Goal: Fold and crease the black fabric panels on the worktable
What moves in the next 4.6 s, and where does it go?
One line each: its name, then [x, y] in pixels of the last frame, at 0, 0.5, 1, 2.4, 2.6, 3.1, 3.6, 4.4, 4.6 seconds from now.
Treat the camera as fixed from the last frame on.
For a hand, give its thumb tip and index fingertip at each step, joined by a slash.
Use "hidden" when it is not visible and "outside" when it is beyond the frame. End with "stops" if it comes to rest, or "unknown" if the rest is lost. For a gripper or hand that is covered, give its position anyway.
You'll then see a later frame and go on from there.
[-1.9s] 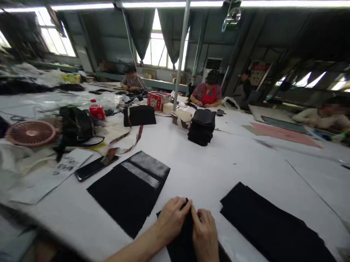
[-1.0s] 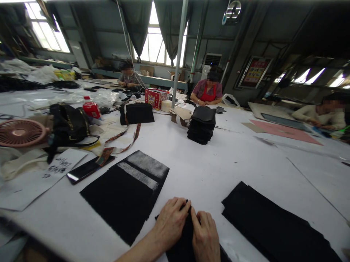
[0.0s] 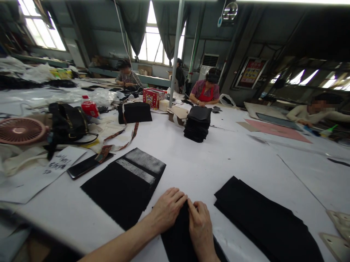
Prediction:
black fabric panel: [182, 234] [184, 241] [187, 246] [192, 259] [192, 260] [193, 258] [191, 253] [191, 261] [193, 259]
left hand: [181, 205]/[189, 198] [181, 210]/[191, 201] [184, 216]/[196, 208] [204, 247]/[217, 241] [205, 254]/[221, 249] outside outside outside/[225, 258] [196, 236]/[205, 236]
right hand: [192, 210]/[187, 198] [196, 217]/[190, 207] [203, 226]/[195, 215] outside/[219, 255] outside/[221, 259] outside outside outside outside

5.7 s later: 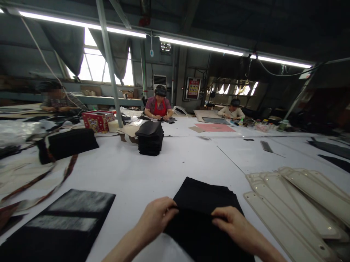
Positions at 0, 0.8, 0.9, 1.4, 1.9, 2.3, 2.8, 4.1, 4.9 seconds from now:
black fabric panel: [196, 230] [216, 204] stops
black fabric panel: [49, 240] [38, 261] [38, 259] outside outside outside outside outside outside
left hand: [176, 211]/[177, 212] outside outside outside outside outside [116, 260]/[123, 254] [116, 245]/[127, 228] [117, 244]/[125, 226]
right hand: [211, 219]/[209, 226] [142, 241]/[139, 230] [112, 253]/[106, 247] [64, 261]/outside [77, 235]/[71, 259] [133, 247]/[137, 252] [135, 241]/[133, 236] [136, 250]/[124, 238] [135, 249]/[126, 237]

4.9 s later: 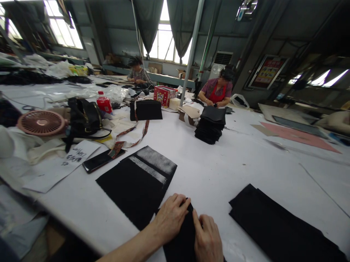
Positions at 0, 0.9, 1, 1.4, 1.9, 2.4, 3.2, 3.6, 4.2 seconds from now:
black fabric panel: [184, 239] [186, 250] [186, 253] outside outside outside outside stops
left hand: [186, 211]/[192, 201] [187, 214]/[195, 205] [186, 216]/[196, 205] [188, 222]/[199, 214] [191, 228]/[205, 222] [196, 238]/[211, 234] [205, 257]/[221, 257] outside outside
right hand: [200, 227]/[193, 211] [202, 229]/[195, 214] [204, 233]/[196, 216] [212, 246]/[201, 226] [219, 260]/[207, 238] outside/[213, 250] outside outside outside

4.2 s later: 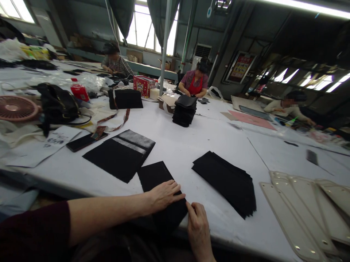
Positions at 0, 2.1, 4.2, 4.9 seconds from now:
black fabric panel: [165, 196] hidden [212, 162] [212, 162]
black fabric panel: [117, 157] [117, 157] hidden [166, 190]

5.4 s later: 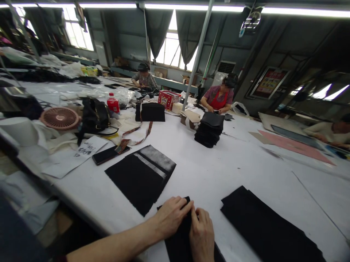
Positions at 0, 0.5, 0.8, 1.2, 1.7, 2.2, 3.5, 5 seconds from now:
black fabric panel: [182, 237] [182, 236] [182, 235] [182, 235] [181, 236] [183, 241] [188, 254] [193, 257]
left hand: [185, 215]/[194, 205] [185, 211]/[192, 202] [185, 211]/[192, 202] [185, 210]/[191, 202] [186, 207]/[194, 202] [186, 211]/[194, 203] [192, 229]/[207, 223] outside/[225, 261]
right hand: [196, 218]/[191, 205] [195, 219]/[189, 204] [195, 219]/[188, 205] [195, 219]/[188, 206] [196, 216]/[189, 203] [200, 222]/[195, 210] [217, 259]/[209, 238] outside

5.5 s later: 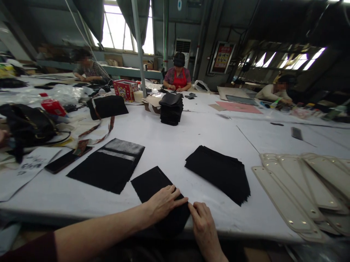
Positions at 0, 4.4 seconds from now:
black fabric panel: [163, 200] [200, 161]
black fabric panel: [104, 169] [4, 173]
left hand: [175, 205]/[189, 199] [22, 157]/[34, 157]
right hand: [195, 213]/[187, 204] [125, 165]/[124, 172]

